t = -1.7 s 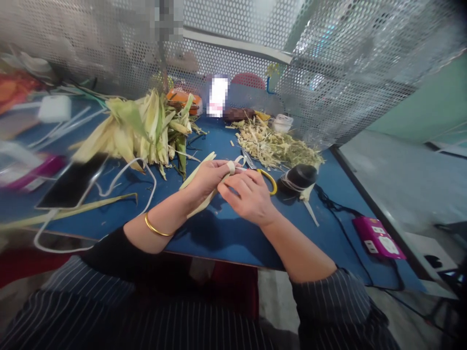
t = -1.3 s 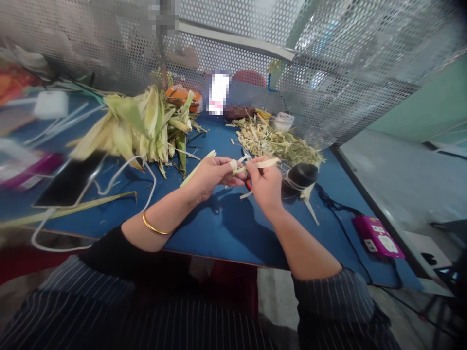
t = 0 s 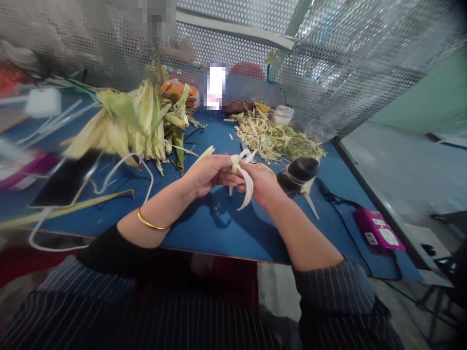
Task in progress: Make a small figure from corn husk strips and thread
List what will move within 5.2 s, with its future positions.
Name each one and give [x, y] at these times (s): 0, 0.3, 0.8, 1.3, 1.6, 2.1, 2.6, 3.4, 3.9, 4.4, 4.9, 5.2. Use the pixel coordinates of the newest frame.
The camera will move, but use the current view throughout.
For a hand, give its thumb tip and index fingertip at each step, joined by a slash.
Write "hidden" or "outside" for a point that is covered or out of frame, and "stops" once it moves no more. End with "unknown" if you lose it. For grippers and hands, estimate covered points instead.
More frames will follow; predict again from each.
knotted corn husk strip figure: [236, 163] [224, 152] [238, 170] [240, 166] [241, 164] [239, 159] [234, 156] [234, 158] [234, 157] [236, 161] [245, 177] [236, 158]
left hand: [237, 159]/[243, 163] [225, 151]/[231, 151] [244, 169]/[244, 178] [241, 164]/[240, 165] [247, 171]/[247, 166] [243, 162]/[243, 158] [239, 159]/[238, 159] [237, 162]/[229, 157] [237, 162]/[230, 159] [239, 165]/[233, 163] [244, 176]/[239, 177] [240, 164]/[233, 161]
right hand: [237, 159]/[237, 171] [238, 169]/[234, 157] [247, 162]/[239, 165] [244, 161]/[249, 170] [245, 160]/[250, 170] [244, 157]/[250, 165] [251, 159]/[244, 156] [255, 153]/[251, 169] [243, 166]/[244, 179] [241, 165]/[243, 172] [242, 166]/[244, 171] [259, 159]/[257, 158]

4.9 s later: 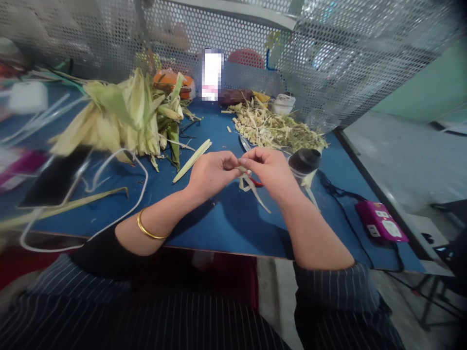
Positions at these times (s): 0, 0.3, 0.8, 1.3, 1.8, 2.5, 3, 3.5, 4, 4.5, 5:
knotted corn husk strip figure: [243, 171] [233, 151] [227, 147] [228, 150] [228, 151] [230, 150] [230, 150] [232, 153] [237, 158] [249, 174] [253, 186]
left hand: [242, 170]/[237, 171] [237, 157]/[230, 154] [230, 149]/[223, 149] [232, 154]/[224, 151] [233, 155]/[225, 152] [234, 155]/[226, 153] [232, 155]/[226, 152] [232, 157]/[227, 148] [235, 160]/[239, 156] [245, 176]/[253, 176] [251, 191]/[262, 185]
right hand: [239, 160]/[241, 164] [257, 151]/[255, 151] [246, 162]/[247, 154] [253, 156]/[248, 156] [251, 155]/[245, 152] [250, 156]/[250, 165] [249, 160]/[249, 169] [238, 159]/[238, 167] [248, 152]/[246, 163] [242, 160]/[245, 165] [260, 143]/[260, 151]

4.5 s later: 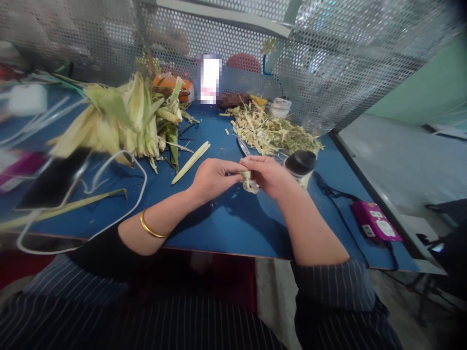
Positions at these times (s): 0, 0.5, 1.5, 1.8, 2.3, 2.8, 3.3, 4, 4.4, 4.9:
knotted corn husk strip figure: [247, 176] [250, 187] [250, 181] [250, 185] [234, 160] [233, 160] [228, 149] [227, 153] [229, 153] [229, 157]
left hand: [242, 178]/[251, 177] [249, 192]/[259, 187] [253, 182]/[255, 184] [254, 187]/[254, 191] [239, 163]/[237, 168] [239, 162]/[235, 166] [235, 154]/[233, 150] [232, 152]/[233, 153] [234, 151]/[230, 155] [232, 155]/[229, 157]
right hand: [239, 162]/[242, 167] [257, 146]/[257, 153] [269, 138]/[262, 148] [265, 138]/[259, 149] [241, 160]/[240, 163] [256, 151]/[253, 153] [228, 167]/[231, 175] [232, 175]/[236, 183] [236, 162]/[238, 172] [230, 174]/[236, 186]

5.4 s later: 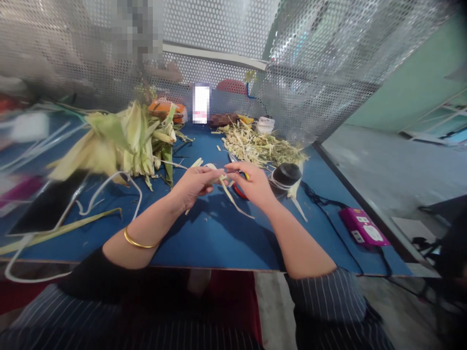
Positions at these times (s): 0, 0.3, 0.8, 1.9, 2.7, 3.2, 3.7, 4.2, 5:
knotted corn husk strip figure: [223, 178] [220, 181] [229, 194] [220, 171] [220, 171] [216, 168] [218, 171] [217, 169] [221, 178]
left hand: [224, 170]/[226, 178] [226, 177]/[224, 180] [234, 189]/[234, 196] [223, 172]/[225, 174] [223, 174]/[224, 172] [219, 170]/[219, 167] [221, 173]/[216, 172] [221, 171]/[215, 171] [225, 171]/[222, 177]
right hand: [229, 174]/[226, 170] [229, 177]/[230, 181] [224, 178]/[226, 184] [252, 162]/[248, 164] [220, 184]/[221, 196] [224, 179]/[227, 183] [226, 181]/[227, 187] [228, 181]/[228, 187] [228, 177]/[227, 175]

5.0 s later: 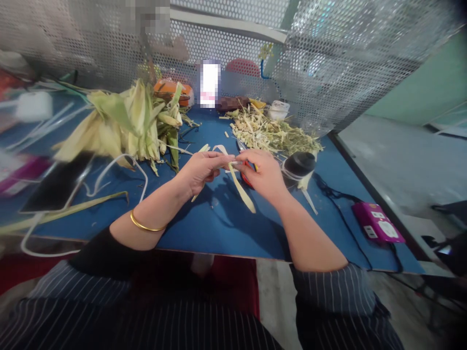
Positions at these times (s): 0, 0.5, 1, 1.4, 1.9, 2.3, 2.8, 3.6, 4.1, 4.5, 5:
knotted corn husk strip figure: [231, 164] [233, 170] [238, 179] [232, 171] [227, 155] [228, 156] [229, 155] [225, 155] [234, 167] [242, 157] [230, 161]
left hand: [236, 157]/[232, 163] [238, 170]/[234, 176] [244, 178]/[237, 187] [239, 163]/[231, 174] [231, 156]/[231, 158] [233, 160]/[231, 157] [230, 157]/[229, 156] [226, 152]/[223, 158] [234, 166]/[233, 164] [237, 157]/[235, 171] [233, 156]/[233, 161]
right hand: [238, 163]/[236, 161] [239, 162]/[236, 167] [237, 164]/[239, 169] [240, 169]/[241, 173] [261, 150]/[257, 155] [225, 174]/[232, 185] [235, 164]/[238, 164] [238, 166]/[239, 176] [237, 166]/[233, 169] [246, 156]/[244, 158] [237, 166]/[237, 170]

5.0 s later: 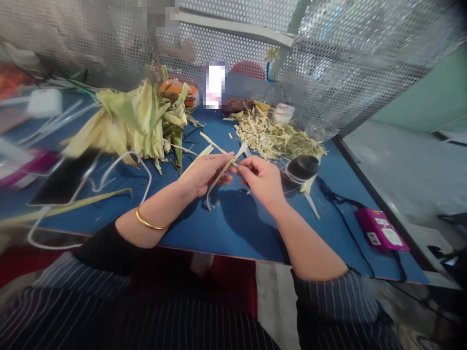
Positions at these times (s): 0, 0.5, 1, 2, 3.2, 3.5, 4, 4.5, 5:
knotted corn husk strip figure: [233, 161] [240, 181] [226, 166] [233, 163] [217, 147] [231, 157] [240, 168] [231, 157] [232, 159]
left hand: [236, 157]/[236, 162] [249, 179]/[240, 190] [231, 161]/[234, 166] [240, 156]/[241, 165] [226, 151]/[225, 150] [237, 163]/[237, 165] [248, 175]/[247, 175] [238, 162]/[236, 163] [235, 162]/[227, 158]
right hand: [240, 167]/[240, 171] [245, 161]/[245, 163] [234, 176]/[232, 177] [246, 159]/[244, 165] [241, 166]/[238, 160] [242, 169]/[232, 166] [246, 162]/[250, 174] [249, 160]/[249, 162] [249, 160]/[246, 166]

